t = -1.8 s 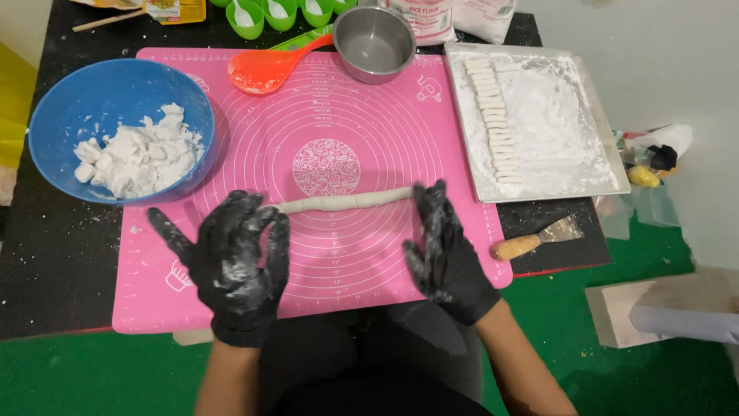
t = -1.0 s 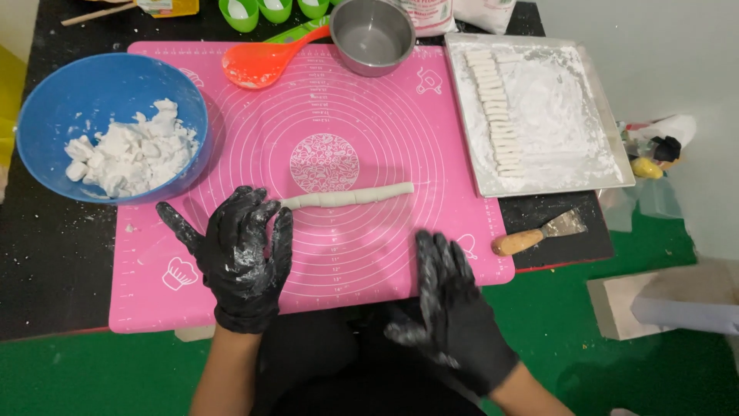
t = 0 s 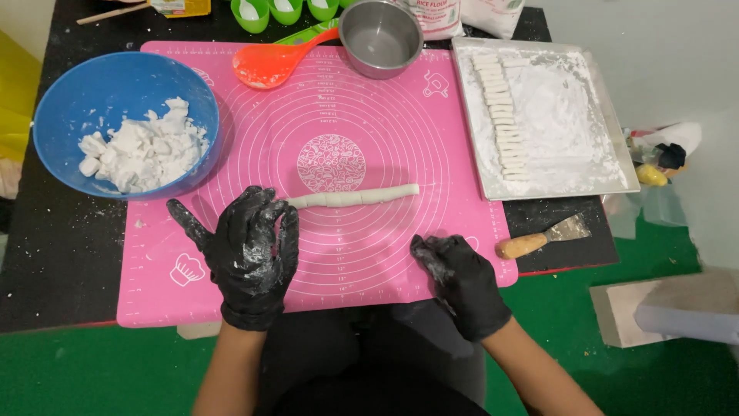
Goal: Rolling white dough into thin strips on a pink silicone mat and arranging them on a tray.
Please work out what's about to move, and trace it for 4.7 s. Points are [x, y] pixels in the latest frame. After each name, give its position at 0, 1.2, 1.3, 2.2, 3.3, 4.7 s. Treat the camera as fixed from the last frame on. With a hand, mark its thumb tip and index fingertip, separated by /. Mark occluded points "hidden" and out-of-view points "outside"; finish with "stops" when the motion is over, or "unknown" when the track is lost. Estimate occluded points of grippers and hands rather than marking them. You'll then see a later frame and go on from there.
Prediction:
long white dough rope: [350, 198] [331, 202] stops
small white dough strip: hidden [373, 241] [396, 226] hidden hidden hidden
left hand: [296, 206]/[286, 203] [319, 217]/[336, 200] [318, 211]/[339, 196] [178, 121]/[149, 87] [247, 190]/[227, 156] [266, 227]/[237, 160]
right hand: [426, 259]/[415, 245] [390, 242]/[385, 213] [404, 233]/[405, 207] [407, 40]/[390, 43] [419, 182]/[407, 166] [414, 274]/[408, 240]

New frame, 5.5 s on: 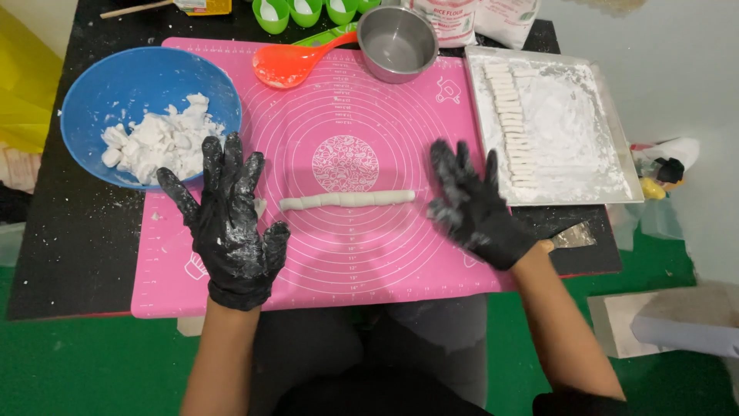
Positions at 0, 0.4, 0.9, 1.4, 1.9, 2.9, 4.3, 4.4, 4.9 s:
small white dough strip: hidden hidden hidden hidden hidden [447, 214] [445, 233] [452, 235] [451, 246]
left hand: [286, 217]/[257, 153] [288, 216]/[262, 155] [284, 220]/[257, 156] [287, 219]/[260, 156] [286, 220]/[260, 158] [317, 221]/[293, 161] [438, 224]/[437, 207] [440, 232]/[444, 215] [432, 268]/[444, 251]
right hand: [433, 204]/[435, 156] [399, 264]/[433, 193] [405, 231]/[429, 158] [405, 249]/[430, 173] [407, 275]/[430, 194] [474, 242]/[500, 180] [455, 275]/[454, 230] [455, 282]/[466, 231] [485, 294]/[469, 248]

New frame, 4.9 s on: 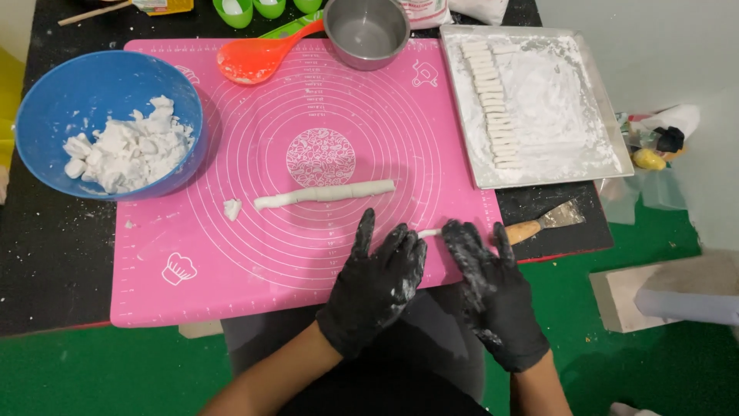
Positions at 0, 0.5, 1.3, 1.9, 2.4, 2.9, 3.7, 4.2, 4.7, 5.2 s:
wooden-handled metal scraper: [539, 223] [539, 223] [539, 223] [539, 223] [539, 223] [539, 223] [539, 223] [565, 242] [487, 223] [477, 219]
left hand: [411, 257]/[422, 240] [431, 256]/[427, 225] [405, 227]/[391, 188] [397, 227]/[384, 191] [400, 228]/[388, 194] [422, 240]/[415, 211] [420, 222]/[414, 210] [414, 212]/[409, 207] [411, 218]/[408, 211] [408, 216]/[406, 206]
right hand: [468, 281]/[447, 235] [428, 260]/[436, 209] [391, 241]/[404, 189] [489, 290]/[483, 245] [436, 241]/[433, 207] [487, 239]/[480, 213] [495, 240]/[491, 212] [548, 232]/[566, 225] [545, 193]/[531, 207] [535, 185]/[522, 190]

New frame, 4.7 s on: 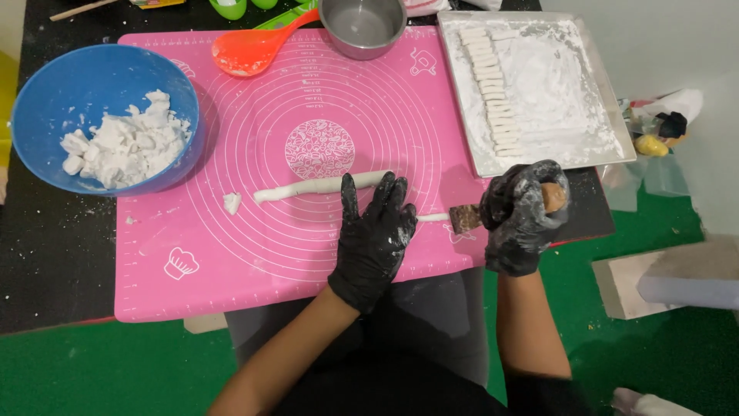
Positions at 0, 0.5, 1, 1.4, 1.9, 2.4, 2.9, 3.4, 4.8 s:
wooden-handled metal scraper: [491, 211] [477, 207] [470, 213] [436, 208] [541, 209] stops
left hand: [414, 209]/[411, 202] [411, 207]/[409, 197] [411, 209]/[409, 199] [410, 210]/[409, 197] [415, 205]/[408, 200] [412, 209]/[409, 198] [421, 212]/[414, 201] [420, 215]/[419, 202] [352, 207]/[347, 202]
right hand: [549, 180]/[535, 194] [539, 172]/[526, 178] [537, 181]/[527, 179] [506, 181]/[501, 174] [547, 203]/[548, 191] [471, 216]/[469, 196] [455, 215]/[458, 196] [437, 229]/[437, 204] [423, 250]/[400, 225]

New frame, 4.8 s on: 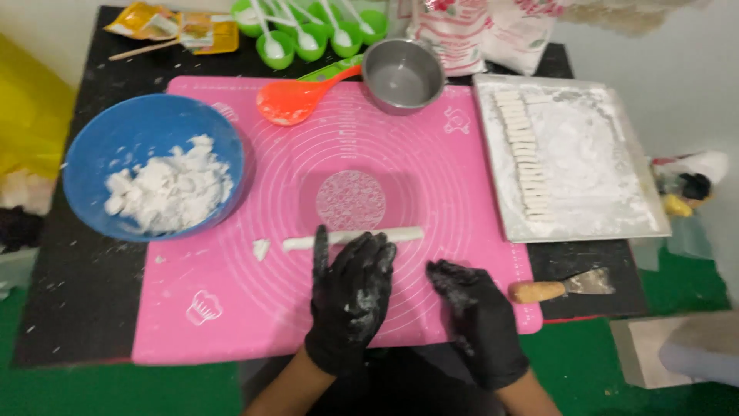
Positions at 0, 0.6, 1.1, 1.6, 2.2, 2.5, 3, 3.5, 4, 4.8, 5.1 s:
small white dough strip: hidden [448, 268] [472, 271] [471, 264] [470, 256] [469, 252] [466, 258] [464, 260] hidden hidden hidden
small white dough lump: [261, 248] [275, 234] [465, 271] hidden hidden hidden hidden hidden hidden hidden hidden
left hand: [390, 249]/[386, 244] [279, 235]/[280, 221] [463, 275]/[450, 276] [436, 271]/[422, 268] [439, 268]/[414, 266] [440, 268]/[415, 266] [438, 268]/[415, 266] [445, 272]/[422, 269] [420, 259]/[427, 248] [337, 255]/[282, 195] [335, 256]/[281, 196]
right hand: [450, 298]/[429, 271] [459, 277]/[457, 257] [478, 273]/[478, 257] [451, 282]/[459, 262] [467, 276]/[450, 244] [481, 262]/[462, 250] [476, 249]/[473, 231] [452, 264]/[452, 246] [434, 282]/[428, 268] [408, 185]/[396, 184] [471, 237]/[454, 236]

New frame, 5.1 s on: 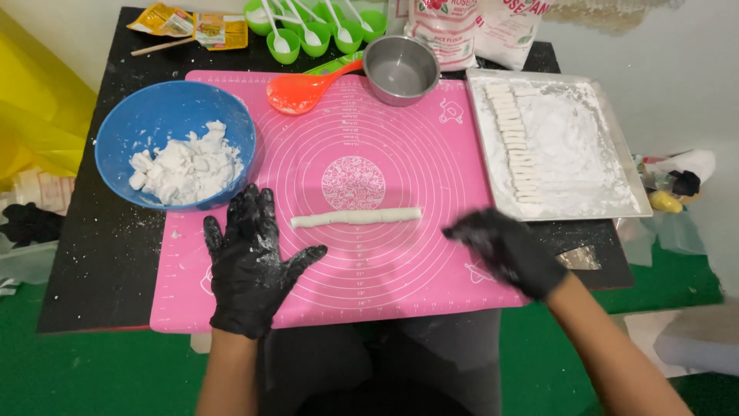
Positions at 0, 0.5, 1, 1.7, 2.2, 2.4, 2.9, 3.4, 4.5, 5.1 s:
right hand: [456, 224]/[440, 223] [414, 144]/[408, 139] [463, 258]/[461, 259] [323, 141]/[315, 138] [442, 158]/[415, 155] [331, 195]/[314, 189] [451, 203]/[427, 195] [393, 271]/[366, 254] [477, 249]/[456, 236] [446, 301]/[427, 286]

